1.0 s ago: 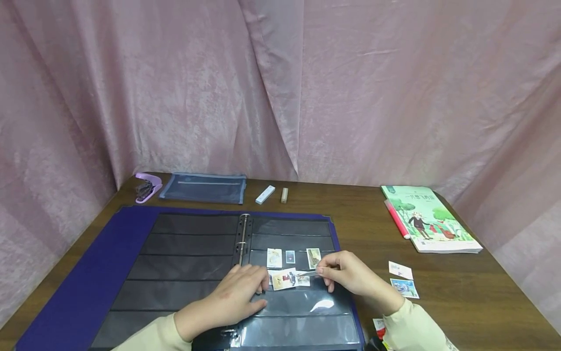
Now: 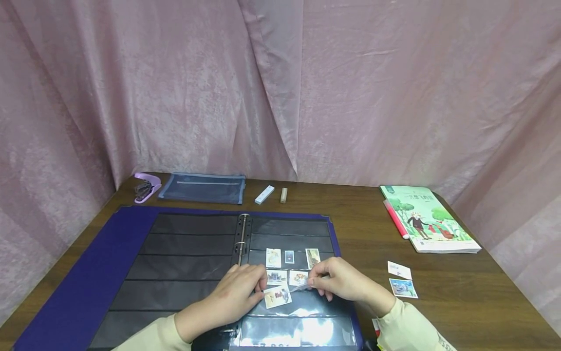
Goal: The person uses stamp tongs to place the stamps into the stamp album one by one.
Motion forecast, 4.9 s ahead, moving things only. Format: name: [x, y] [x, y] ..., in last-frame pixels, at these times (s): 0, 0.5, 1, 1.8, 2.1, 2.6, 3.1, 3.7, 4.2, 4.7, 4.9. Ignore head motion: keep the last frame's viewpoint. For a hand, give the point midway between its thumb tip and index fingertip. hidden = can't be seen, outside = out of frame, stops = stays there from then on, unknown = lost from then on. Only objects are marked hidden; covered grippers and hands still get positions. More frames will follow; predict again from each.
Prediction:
metal stamp tongs: [305, 286] [307, 285] [305, 283] [300, 286] [300, 284] [312, 275] [334, 274] [370, 282] [401, 292] [418, 314] [420, 320]
right hand: [308, 285] [309, 284] [307, 282] [302, 283] [300, 282] [314, 274] [339, 272] [377, 281] [408, 291] [424, 312] [427, 316]

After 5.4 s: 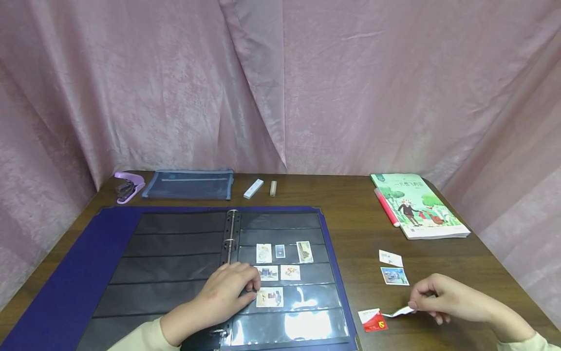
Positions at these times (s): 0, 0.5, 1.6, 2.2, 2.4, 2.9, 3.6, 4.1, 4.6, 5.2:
metal stamp tongs: [405, 311] [395, 310] [383, 286] [362, 269] [354, 266] [342, 264] [332, 272] stops
red and white stamp: [373, 320] [367, 324] [353, 297] [332, 278] [324, 274] [312, 273] [305, 282] [305, 289] [304, 294] [305, 295]
right hand: [411, 306] [401, 305] [390, 284] [369, 268] [360, 264] [346, 263] [336, 270] stops

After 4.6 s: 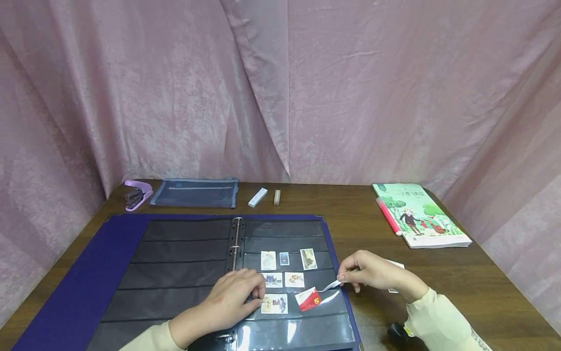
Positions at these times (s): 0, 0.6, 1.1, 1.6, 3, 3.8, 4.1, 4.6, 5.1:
metal stamp tongs: [335, 284] [336, 281] [333, 282] [334, 285] [383, 266] [426, 263] [429, 268] [421, 268] [416, 265]
left hand: [259, 300] [259, 300] [259, 300] [259, 300] [263, 316] [258, 337] [261, 336] [257, 334] [258, 339]
right hand: [337, 281] [339, 277] [335, 279] [337, 280] [387, 265] [432, 264] [432, 267] [427, 268] [421, 265]

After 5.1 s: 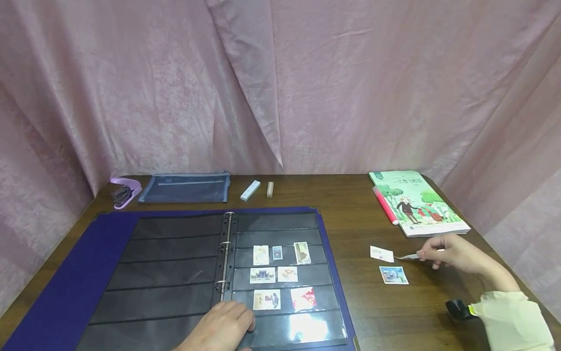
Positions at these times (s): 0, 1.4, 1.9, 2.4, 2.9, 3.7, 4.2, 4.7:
metal stamp tongs: [413, 256] [403, 253] [390, 254] [378, 258] [358, 272] [326, 285] [310, 291] [305, 295]
pale white stamp: [382, 254] [371, 252] [357, 254] [343, 261] [322, 280] [292, 297] [275, 305] [270, 307]
left hand: [250, 337] [250, 335] [250, 334] [251, 332] [251, 315] stops
right hand: [418, 256] [409, 253] [396, 254] [384, 258] [366, 270] [332, 282] [313, 290] [308, 292]

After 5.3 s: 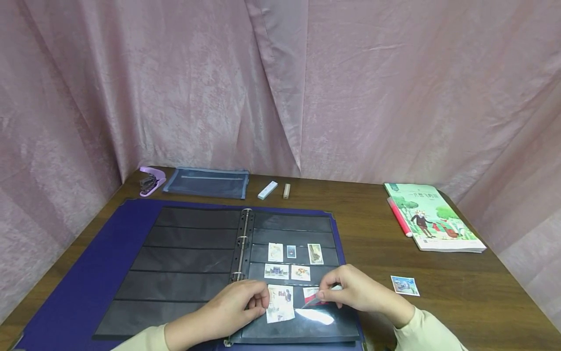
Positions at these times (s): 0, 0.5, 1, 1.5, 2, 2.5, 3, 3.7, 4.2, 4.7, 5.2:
metal stamp tongs: [314, 300] [313, 305] [315, 306] [314, 300] [315, 302] [327, 291] [363, 284] [411, 280] [432, 281] [440, 283] [438, 286]
right hand: [316, 297] [316, 301] [319, 302] [317, 295] [317, 296] [334, 287] [368, 281] [415, 280] [435, 279] [446, 281] [444, 284]

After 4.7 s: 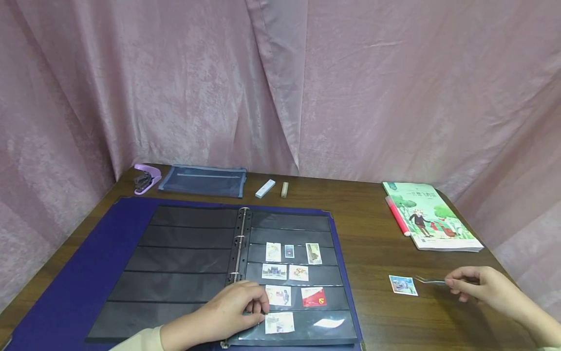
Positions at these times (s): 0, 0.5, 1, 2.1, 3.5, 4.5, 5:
metal stamp tongs: [438, 283] [436, 286] [433, 286] [434, 279] [365, 283] [345, 292] [343, 297]
blue picture stamp: [403, 285] [403, 285] [403, 285] [401, 278] [336, 290] [316, 302] [315, 310]
right hand: [445, 281] [442, 283] [436, 285] [438, 281] [368, 282] [348, 290] [347, 296]

